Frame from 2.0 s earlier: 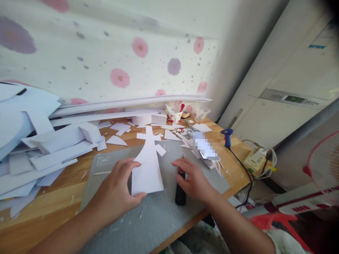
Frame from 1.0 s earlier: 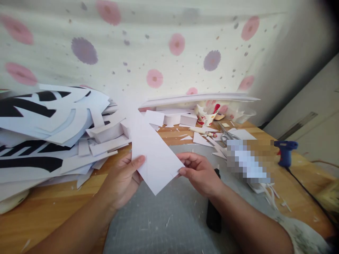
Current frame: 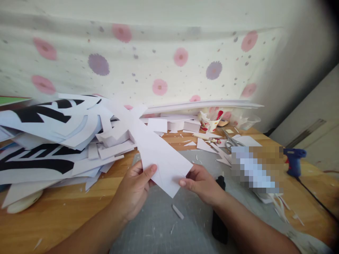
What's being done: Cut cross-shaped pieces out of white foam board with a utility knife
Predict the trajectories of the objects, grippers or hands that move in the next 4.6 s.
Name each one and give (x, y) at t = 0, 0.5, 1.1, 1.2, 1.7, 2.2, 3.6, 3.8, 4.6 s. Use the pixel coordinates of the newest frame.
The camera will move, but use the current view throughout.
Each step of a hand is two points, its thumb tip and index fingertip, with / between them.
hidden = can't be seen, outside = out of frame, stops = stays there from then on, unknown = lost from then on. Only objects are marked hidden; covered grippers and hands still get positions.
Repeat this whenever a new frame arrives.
white foam board piece with cross-shaped end: (153, 150) (156, 156) (154, 166) (155, 166) (154, 167) (155, 167) (155, 167) (154, 165) (149, 162)
small kite-shaped white foam offcut: hidden hidden hidden hidden hidden (174, 189) (173, 193) (171, 209) (214, 161)
left hand: (160, 164)/(160, 161) (158, 163)/(156, 161) (172, 172)/(169, 179) (172, 173)/(170, 183) (168, 167)/(169, 166) (165, 165)/(157, 150) (167, 169)/(179, 174) (163, 165)/(165, 165) (165, 165)/(163, 168)
right hand: (180, 184)/(171, 173) (192, 177)/(177, 164) (177, 191)/(170, 188) (177, 191)/(170, 189) (174, 192)/(171, 191) (173, 198)/(160, 177) (181, 203)/(181, 216) (178, 222)/(173, 220) (174, 189)/(169, 183)

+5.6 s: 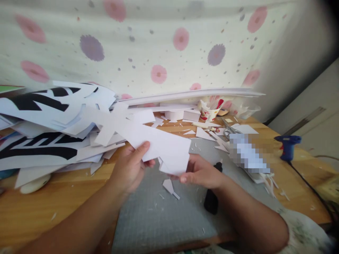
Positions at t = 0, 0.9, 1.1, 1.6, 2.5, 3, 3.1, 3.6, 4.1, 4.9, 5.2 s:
white foam board piece with cross-shaped end: (148, 141) (176, 175) (177, 181) (185, 170) (181, 166) stops
black utility knife: (213, 193) (216, 189) (239, 185) (235, 187) (227, 191) (227, 188) (227, 189) (227, 189) (227, 189) (228, 195) (231, 201)
left hand: (154, 142)/(151, 143) (178, 178)/(165, 188) (166, 189)/(167, 184) (185, 186)/(184, 181) (174, 183)/(185, 178) (174, 182)/(185, 178) (174, 182)/(185, 178) (174, 181)/(186, 178) (175, 182)/(186, 178) (180, 188)/(187, 178) (182, 197)/(187, 178)
right hand: (179, 180)/(169, 169) (227, 185)/(207, 179) (229, 180)/(221, 172) unknown

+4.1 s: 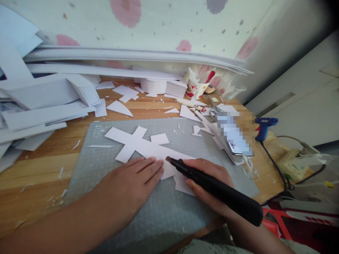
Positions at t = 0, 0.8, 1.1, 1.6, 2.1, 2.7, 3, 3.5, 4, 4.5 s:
white foam board piece with cross-shaped end: (157, 153) (157, 153) (157, 153) (157, 153) (157, 153) (163, 161) (160, 163) stops
black utility knife: (216, 188) (217, 195) (221, 203) (238, 223) (264, 204) (232, 185) (213, 187) (208, 185) (208, 191) (225, 215)
left hand: (147, 178)/(163, 170) (155, 184)/(165, 170) (157, 193)/(164, 170) (160, 195)/(164, 171) (158, 183)/(163, 173) (152, 179)/(157, 165) (152, 177)/(157, 164) (152, 178)/(157, 163) (152, 177)/(157, 163) (150, 175)/(157, 163)
right hand: (188, 180)/(182, 165) (187, 185)/(181, 170) (191, 192)/(183, 175) (202, 207)/(191, 186) (220, 194)/(216, 172) (201, 179)/(198, 163) (185, 183)/(177, 167) (183, 180)/(175, 166) (182, 184)/(173, 169) (195, 203)/(184, 185)

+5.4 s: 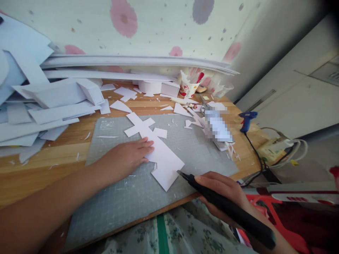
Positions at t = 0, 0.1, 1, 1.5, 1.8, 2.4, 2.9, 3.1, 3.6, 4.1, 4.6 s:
white foam board piece with cross-shaped end: (159, 151) (159, 151) (159, 151) (162, 158) (162, 153) (140, 143) (109, 106) (114, 97) (112, 110) (107, 118) (114, 122)
black utility knife: (227, 206) (227, 207) (224, 210) (239, 211) (259, 201) (178, 167) (182, 174) stops
left hand: (146, 157)/(153, 151) (147, 157)/(153, 151) (147, 159)/(153, 152) (147, 166)/(161, 147) (141, 143)/(156, 136) (116, 131)/(126, 112) (77, 113)/(90, 103) (96, 112)/(100, 116) (110, 112)/(113, 116) (104, 111)/(106, 109) (105, 111)/(111, 110)
right hand: (204, 196)/(194, 181) (204, 196)/(194, 181) (205, 200)/(199, 185) (218, 205)/(209, 187) (241, 202)/(232, 179) (178, 150)/(168, 143) (136, 125)/(134, 119) (143, 120)/(142, 111) (139, 133)/(136, 123) (132, 140)/(131, 140) (139, 140)/(134, 140)

